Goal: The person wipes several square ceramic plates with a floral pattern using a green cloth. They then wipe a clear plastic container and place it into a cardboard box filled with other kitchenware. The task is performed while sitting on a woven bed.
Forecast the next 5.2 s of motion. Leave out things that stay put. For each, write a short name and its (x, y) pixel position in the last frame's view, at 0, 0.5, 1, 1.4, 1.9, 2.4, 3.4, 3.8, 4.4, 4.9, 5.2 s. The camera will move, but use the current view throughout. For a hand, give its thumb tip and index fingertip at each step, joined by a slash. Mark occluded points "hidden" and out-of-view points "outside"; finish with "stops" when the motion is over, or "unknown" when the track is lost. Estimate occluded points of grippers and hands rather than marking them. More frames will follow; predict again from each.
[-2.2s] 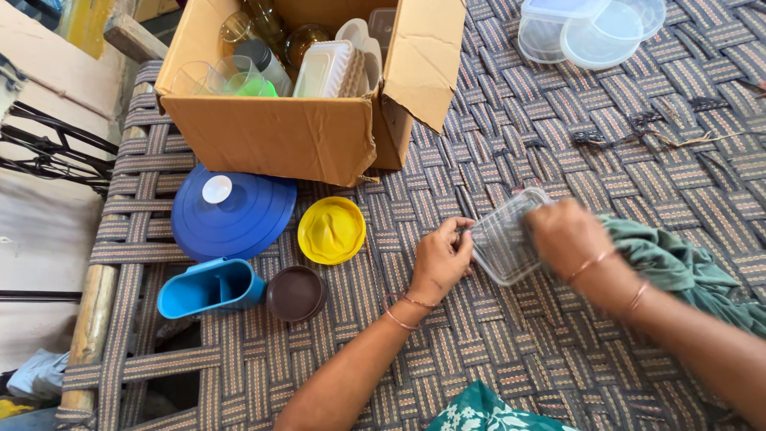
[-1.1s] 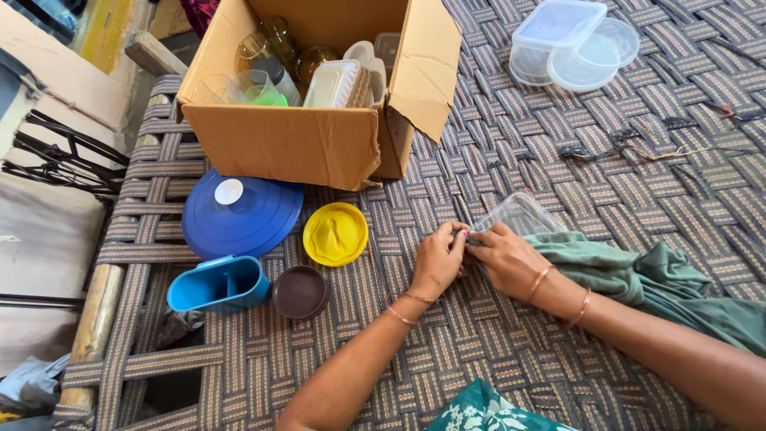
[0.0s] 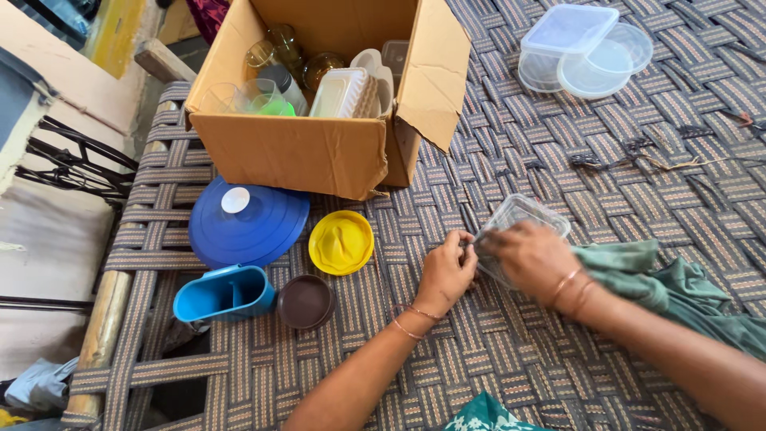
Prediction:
green cloth: (658, 285) (666, 273) (651, 285) (647, 280) (647, 283) (653, 285) (655, 279) (667, 264) (649, 278) (673, 282) (667, 310)
left hand: (472, 248)/(472, 240) (470, 246)/(470, 239) (470, 245)/(470, 237) (469, 242)/(469, 235) (473, 242)/(471, 235) (472, 244)/(471, 236) (475, 242)/(474, 239) (522, 299)/(480, 230) (523, 301)/(482, 234) (515, 303)/(488, 242) (501, 270)/(505, 254)
right hand: (506, 254)/(488, 240) (523, 233)/(511, 220) (511, 254)/(498, 242) (513, 249)/(498, 234) (500, 257)/(488, 244) (497, 254)/(488, 245) (499, 264)/(501, 263) (523, 244)/(518, 219) (525, 269)/(504, 251) (540, 263)/(524, 244) (684, 284)/(685, 265)

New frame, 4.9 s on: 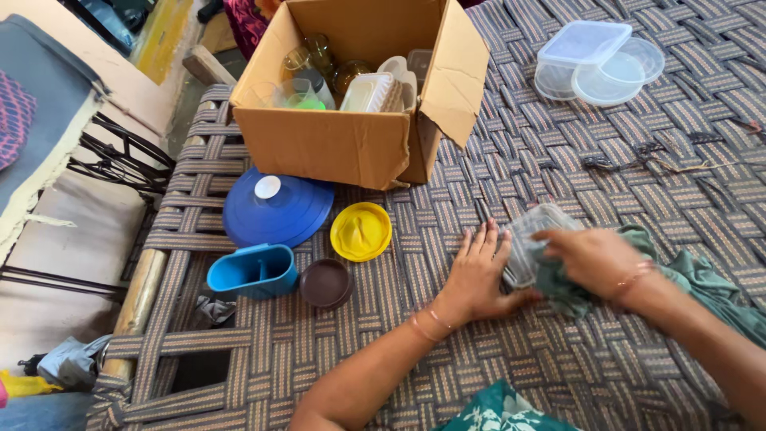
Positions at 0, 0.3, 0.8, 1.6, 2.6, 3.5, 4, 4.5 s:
clear rectangular plastic lid: (537, 242) (525, 229) (502, 237) (505, 236) (503, 206) (527, 222) (520, 233) (528, 223)
green cloth: (676, 273) (670, 299) (656, 320) (657, 292) (651, 271) (666, 290) (672, 299) (656, 291)
left hand: (524, 293)/(501, 235) (512, 260)/(516, 247) (472, 227)/(491, 221) (477, 233)/(495, 233) (496, 240)/(478, 203) (518, 276)/(483, 212) (532, 279)/(488, 216) (531, 276)/(491, 213)
right hand: (550, 255)/(535, 238) (686, 274)/(688, 256) (507, 239)/(512, 218) (516, 211)/(513, 182) (519, 210)/(510, 184) (503, 234)/(505, 223) (527, 224)/(535, 227) (514, 242)/(513, 232)

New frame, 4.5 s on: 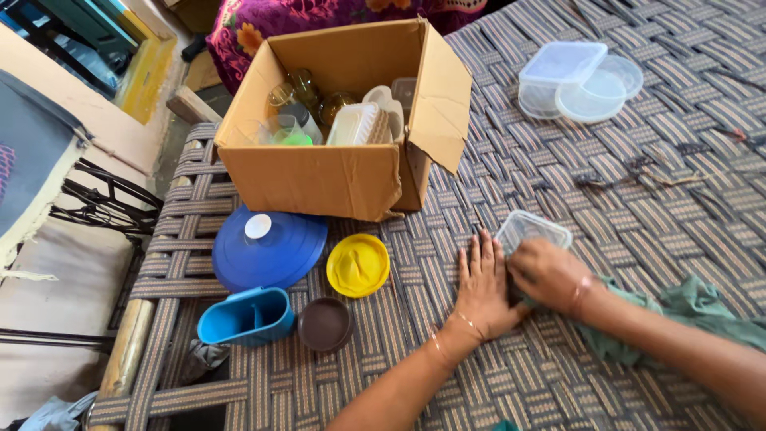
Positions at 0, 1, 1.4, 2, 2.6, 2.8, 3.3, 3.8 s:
green cloth: (670, 311) (663, 318) (676, 302) (680, 306) (680, 294) (676, 303) (681, 297) (666, 305)
right hand: (518, 265)/(516, 255) (551, 247)/(562, 249) (532, 240)/(529, 231) (517, 257)/(507, 252) (527, 232)/(525, 223) (513, 266)/(509, 258) (531, 249)/(534, 245) (538, 249)/(542, 249)

